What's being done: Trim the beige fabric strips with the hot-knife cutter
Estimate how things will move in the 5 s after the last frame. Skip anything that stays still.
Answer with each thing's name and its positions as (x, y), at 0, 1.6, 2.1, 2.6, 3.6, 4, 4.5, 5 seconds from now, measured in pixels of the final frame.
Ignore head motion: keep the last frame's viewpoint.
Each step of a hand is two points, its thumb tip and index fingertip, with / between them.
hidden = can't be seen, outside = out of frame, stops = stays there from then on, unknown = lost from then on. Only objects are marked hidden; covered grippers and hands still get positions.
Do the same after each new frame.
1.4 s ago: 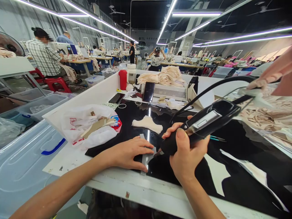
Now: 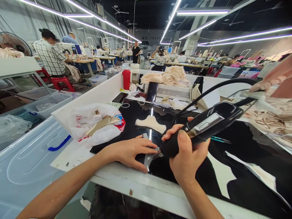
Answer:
black hot-knife cutter: (203, 128) (203, 132) (206, 127) (208, 122) (209, 124) (207, 129) (206, 131) (199, 134)
sheer fabric piece: (150, 156) (155, 149) (158, 153) (155, 155) (156, 153) (156, 153) (155, 153) (152, 155)
left hand: (147, 174)/(160, 156) (152, 159)/(153, 155) (157, 169)/(157, 164) (151, 158)/(156, 157) (151, 167)/(159, 161) (150, 170)/(159, 161) (151, 170)/(160, 163) (149, 172)/(157, 164)
right hand: (178, 129)/(190, 121) (182, 131)/(201, 121) unknown

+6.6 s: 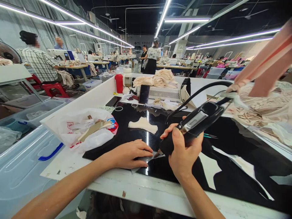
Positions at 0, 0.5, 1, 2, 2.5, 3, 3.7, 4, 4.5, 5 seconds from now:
black hot-knife cutter: (192, 126) (197, 125) (209, 124) (205, 125) (203, 124) (197, 124) (204, 124) (203, 125) (204, 124) (200, 126)
left hand: (149, 168)/(156, 159) (148, 168)/(155, 160) (148, 167)/(155, 159) (147, 166)/(154, 160) (147, 165)/(153, 159) (147, 166)/(153, 159) (155, 162)/(161, 156) (159, 163)/(166, 157) (157, 164)/(164, 157) (157, 163)/(164, 158)
right hand: (174, 128)/(183, 125) (179, 126)/(189, 125) (188, 124)/(200, 124) (186, 125)/(195, 128) (187, 125)/(197, 127) (182, 125)/(192, 127) (187, 125)/(197, 127) (186, 126)/(197, 127) (186, 125)/(195, 127) (182, 127)/(192, 128)

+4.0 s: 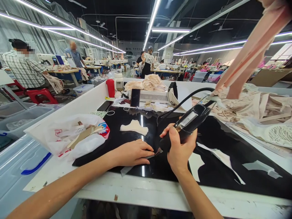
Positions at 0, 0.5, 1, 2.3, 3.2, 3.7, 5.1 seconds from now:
black hot-knife cutter: (186, 125) (186, 123) (182, 125) (204, 121) stops
sheer fabric piece: (137, 162) (136, 162) (135, 163) (139, 162) (132, 136) (137, 127) hidden
left hand: (150, 164)/(156, 157) (148, 164)/(155, 157) (148, 164)/(154, 158) (138, 157)/(138, 157) (132, 137)/(130, 129) (133, 124)/(136, 118) (176, 175)/(177, 169)
right hand: (170, 126)/(179, 127) (169, 126)/(177, 127) (166, 127)/(174, 127) (145, 150)/(142, 150) (140, 142)/(140, 144) (141, 124)/(140, 126) (191, 173)/(187, 167)

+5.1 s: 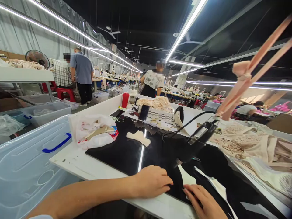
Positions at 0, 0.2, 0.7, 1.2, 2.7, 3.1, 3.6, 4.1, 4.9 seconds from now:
left hand: (169, 189)/(171, 184) (176, 195)/(177, 191) (180, 193)/(181, 190) (181, 198)/(183, 194) (181, 188)/(184, 194) (182, 188)/(183, 197) (183, 188)/(183, 196) (179, 189)/(183, 197) (182, 190)/(183, 200)
right hand: (183, 192)/(182, 188) (187, 190)/(183, 189) (191, 188)/(186, 192) (193, 184)/(190, 193) (188, 189)/(187, 193) (190, 189)/(187, 193) (190, 192)/(186, 194) (193, 169)/(193, 173) (242, 154)/(238, 158)

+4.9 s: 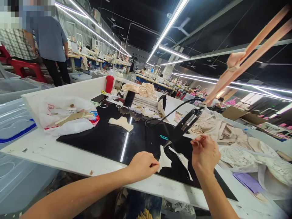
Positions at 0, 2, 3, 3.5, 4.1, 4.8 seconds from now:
sheer fabric piece: hidden hidden hidden hidden (126, 165) (119, 152)

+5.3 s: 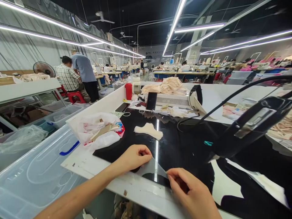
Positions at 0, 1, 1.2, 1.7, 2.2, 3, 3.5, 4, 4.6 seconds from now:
sheer fabric piece: (152, 168) (157, 163) stops
long sheer fabric strip: hidden (240, 165) (235, 163) (238, 166) (274, 173) (218, 191) (157, 184) (150, 183) (153, 182)
left hand: (152, 158)/(151, 160) (149, 146)/(148, 144) (149, 146)/(149, 144) (151, 147)/(150, 147) (150, 147)/(149, 146) (158, 158)/(161, 159) (164, 182)/(158, 180) (146, 166)/(140, 173) (143, 161)/(136, 173)
right hand: (171, 176)/(168, 181) (262, 174)/(254, 171) (247, 168)/(239, 168) (249, 169)/(247, 176) (277, 171)/(270, 174) (225, 179)/(216, 183) (160, 178)/(158, 184) (162, 182)/(162, 186) (173, 183)/(183, 208)

